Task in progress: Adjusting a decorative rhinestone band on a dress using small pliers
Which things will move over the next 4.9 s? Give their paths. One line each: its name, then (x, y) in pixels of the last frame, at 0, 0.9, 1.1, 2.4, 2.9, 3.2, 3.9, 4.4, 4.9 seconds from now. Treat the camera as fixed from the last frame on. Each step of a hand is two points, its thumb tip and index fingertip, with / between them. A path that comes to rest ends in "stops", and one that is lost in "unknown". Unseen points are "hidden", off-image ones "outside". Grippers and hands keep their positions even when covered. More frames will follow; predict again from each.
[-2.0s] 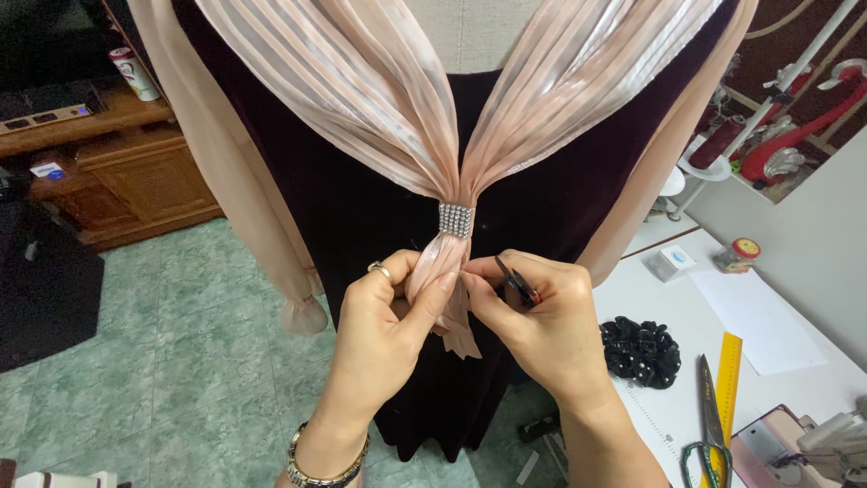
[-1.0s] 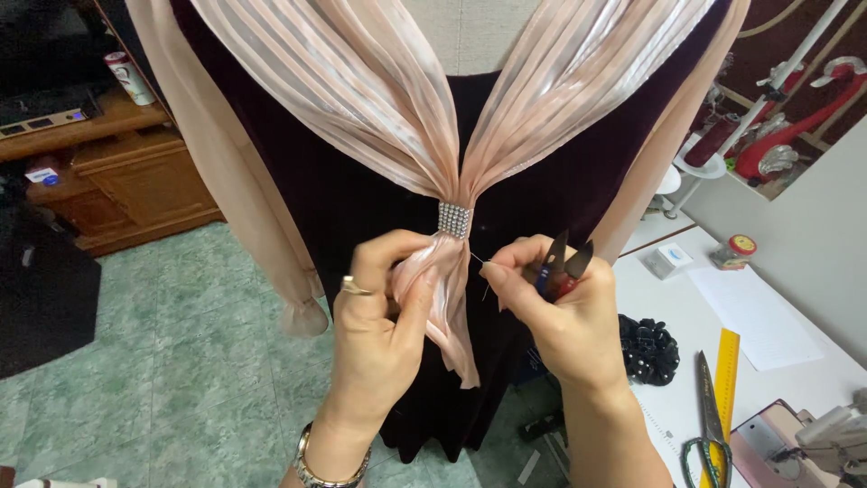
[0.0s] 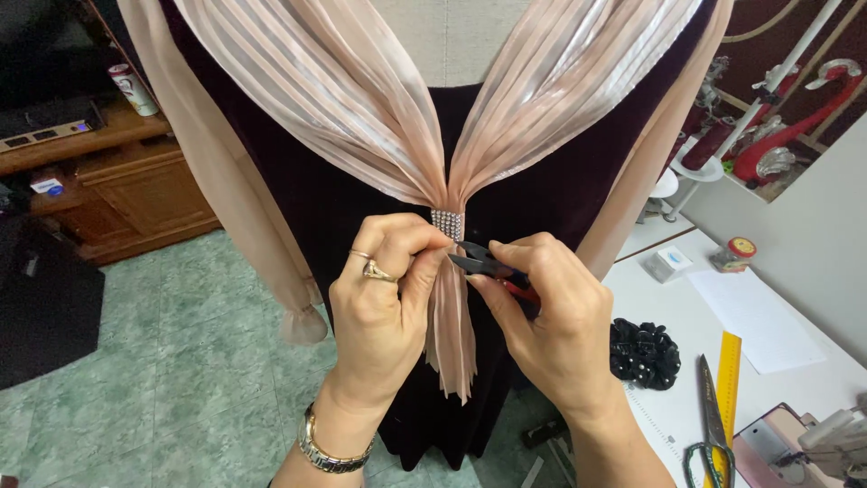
thread snips with red and blue handles: (496, 267) (567, 373) (639, 394) outside (522, 338) (523, 314) (519, 310) (533, 296) (515, 306)
pink pleated sash tails of the dress: (451, 319) (437, 290) (437, 290) (437, 290) (440, 302) (432, 318) (436, 315) (434, 318) (439, 326)
left hand: (437, 244)/(444, 238) (492, 295)/(493, 289) (569, 318)/(567, 322) (615, 397)/(622, 393) (454, 317)/(398, 264) (411, 301)/(413, 267) (438, 301)/(435, 263) (426, 297)/(429, 266) (437, 303)/(440, 273)
right hand: (474, 275)/(500, 254) (494, 342)/(520, 299) (583, 345)/(590, 341) outside (480, 313)/(475, 297) (482, 293)/(470, 281) (471, 294)/(461, 286) (490, 280)/(485, 299) (455, 294)/(457, 304)

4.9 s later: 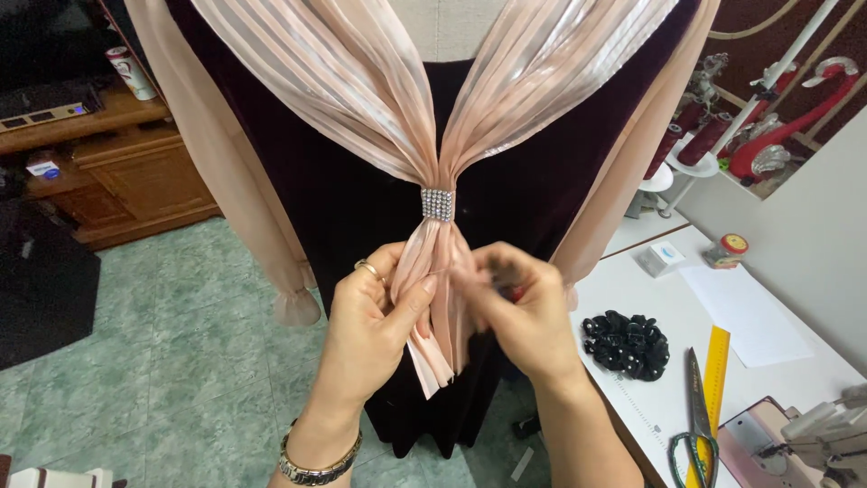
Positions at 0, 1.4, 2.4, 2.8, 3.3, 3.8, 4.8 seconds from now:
thread snips with red and blue handles: (511, 285) (495, 275) (487, 253) (481, 258) (478, 257) (476, 255) (471, 258)
left hand: (435, 281)/(438, 252) (447, 253)/(445, 248) (436, 250)/(439, 234) (440, 250)/(445, 233) (441, 251)/(443, 238) (440, 253)/(444, 238) (439, 254)/(448, 248)
right hand: (452, 272)/(454, 282) (519, 273)/(468, 254) (456, 260)/(454, 247) (495, 248)/(488, 274) (495, 245)/(490, 276) (492, 246)/(493, 278) (489, 250)/(490, 300)

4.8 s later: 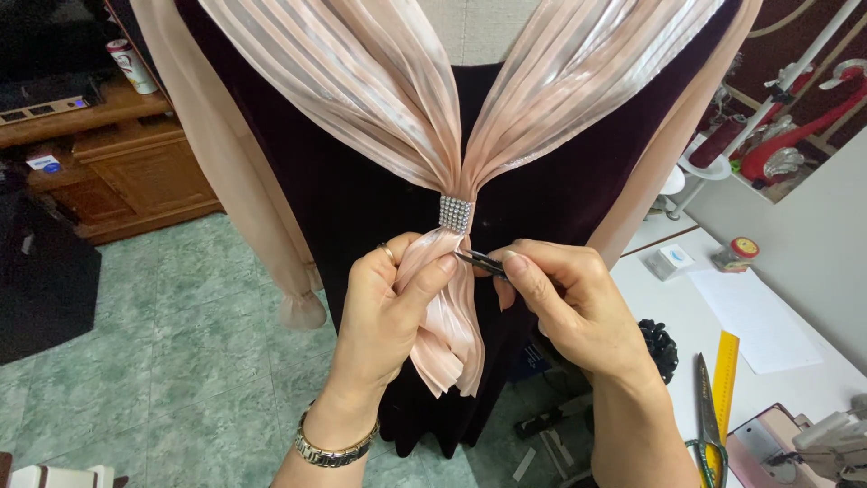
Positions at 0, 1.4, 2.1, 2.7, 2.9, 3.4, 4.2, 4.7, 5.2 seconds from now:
thread snips with red and blue handles: (486, 263) (498, 280) (492, 282) (493, 281) (493, 281) (490, 286) (500, 287) (525, 293) (507, 292)
left hand: (453, 258)/(461, 251) (459, 269)/(458, 274) (455, 268)/(462, 266) (454, 271)/(459, 269) (455, 271)/(463, 259) (456, 273)/(465, 253) (461, 277)/(466, 263) (461, 275)/(466, 262) (470, 305)/(476, 286)
right hand: (506, 255)/(505, 305) (516, 268)/(518, 325) (511, 270)/(525, 329) (513, 271)/(495, 311) (511, 269)/(501, 316) (512, 278)/(490, 309) (489, 273)/(490, 279) (488, 280)/(493, 233) (494, 284)/(501, 289)

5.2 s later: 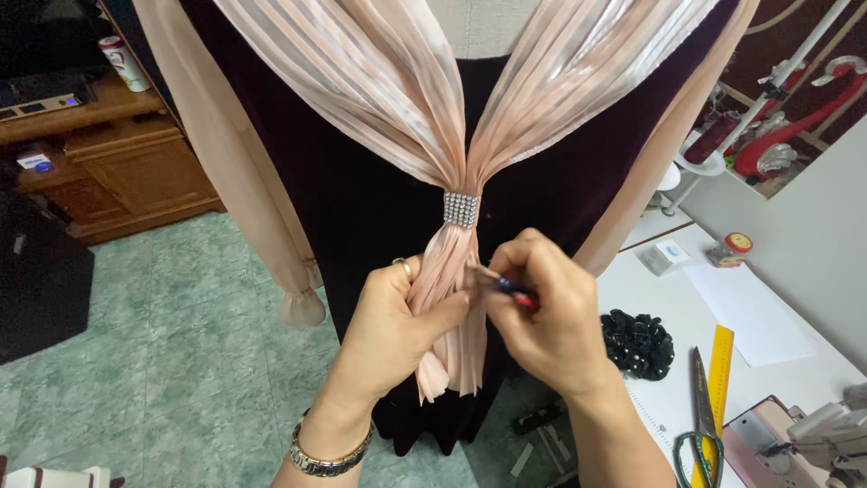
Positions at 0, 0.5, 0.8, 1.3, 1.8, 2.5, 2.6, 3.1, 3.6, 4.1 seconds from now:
thread snips with red and blue handles: (505, 285) (598, 269) (539, 283) (486, 267) (483, 261) (480, 258) (481, 256) (484, 258) (486, 259) (504, 258)
left hand: (468, 299)/(475, 280) (458, 267)/(455, 261) (446, 257)/(452, 236) (449, 256)/(469, 240) (446, 257)/(455, 276) (445, 248)/(455, 231) (439, 247)/(455, 228) (459, 259)/(456, 240) (448, 247)/(463, 229) (452, 250)/(450, 233)
right hand: (492, 278)/(500, 282) (551, 251)/(593, 276) (511, 278)/(494, 275) (504, 266)/(483, 308) (499, 259)/(490, 305) (496, 256)/(489, 302) (500, 252)/(493, 301) (500, 257)/(494, 303) (502, 256)/(496, 304) (466, 268)/(474, 261)

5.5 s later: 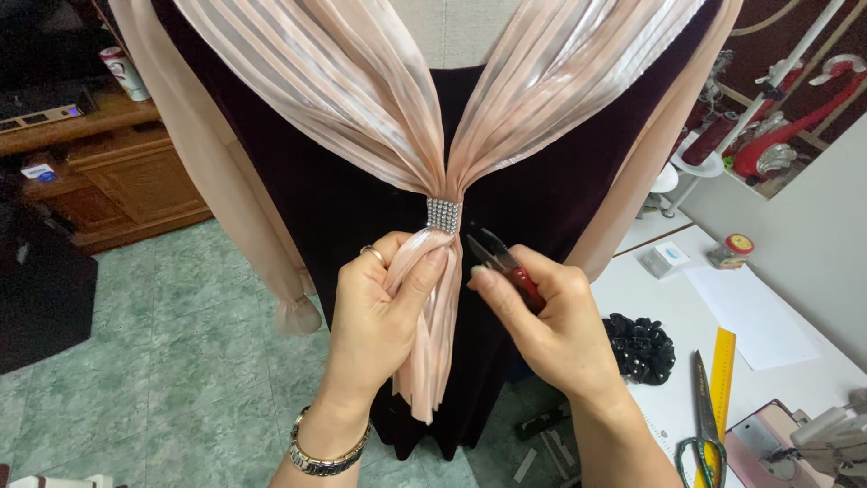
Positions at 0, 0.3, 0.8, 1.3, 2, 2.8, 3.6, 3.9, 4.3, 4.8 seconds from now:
thread snips with red and blue handles: (504, 266) (498, 270) (534, 262) (503, 284) (513, 267) (510, 285) (505, 296) (494, 298) (529, 279) (540, 262)
pink pleated sash tails of the dress: (432, 317) (433, 322) (433, 322) (434, 324) (435, 327) (436, 322) (435, 326) (434, 325) (436, 320) (464, 335)
left hand: (441, 253)/(448, 238) (440, 255)/(449, 243) (440, 253)/(452, 240) (442, 258)/(454, 245) (446, 263)/(455, 250) (454, 272)/(438, 268) (450, 272)/(440, 267) (451, 273)/(441, 269) (447, 274)/(437, 259) (455, 255)/(459, 242)
right hand: (477, 275)/(513, 310) (462, 283)/(465, 279) (494, 266)/(496, 273) (460, 288)/(475, 279) (471, 276)/(467, 281) (475, 285)/(478, 289) (469, 294)/(467, 293) (465, 287)/(465, 288) (492, 288)/(481, 289) (486, 274)/(488, 276)

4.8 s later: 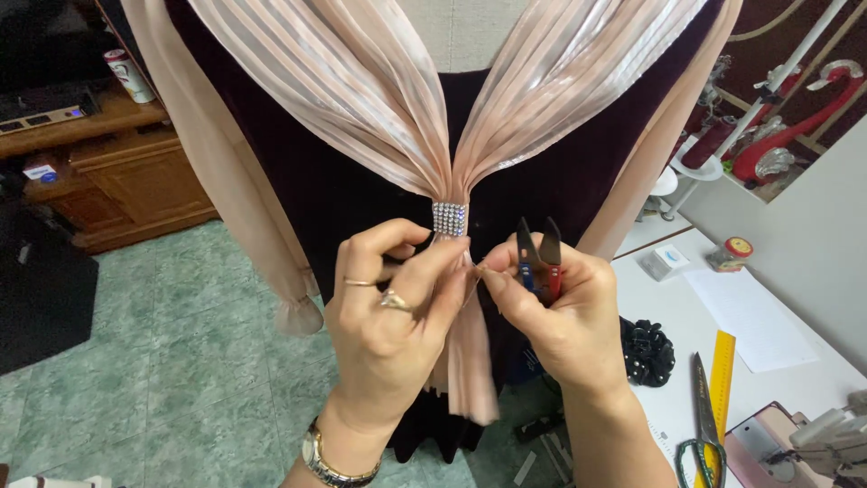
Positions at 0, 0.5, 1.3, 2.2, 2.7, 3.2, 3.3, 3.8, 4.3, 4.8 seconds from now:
thread snips with red and blue handles: (539, 260) (513, 268) (523, 281) (623, 353) outside outside outside outside outside (576, 348)
pink pleated sash tails of the dress: (465, 332) (447, 309) (446, 288) stops
left hand: (457, 252)/(461, 240) (444, 237)/(441, 240) (433, 240)/(437, 242) (542, 307)/(538, 317) (660, 432)/(668, 422) (592, 424)/(600, 423) (588, 426)/(597, 427) (556, 410)/(564, 410) (481, 378)/(481, 387) (463, 299)/(409, 257)
right hand: (487, 272)/(489, 274) (497, 273)/(508, 255) (476, 274)/(488, 278) (563, 343)/(560, 337) (775, 458)/(769, 467) outside outside outside outside (542, 329)/(534, 339)

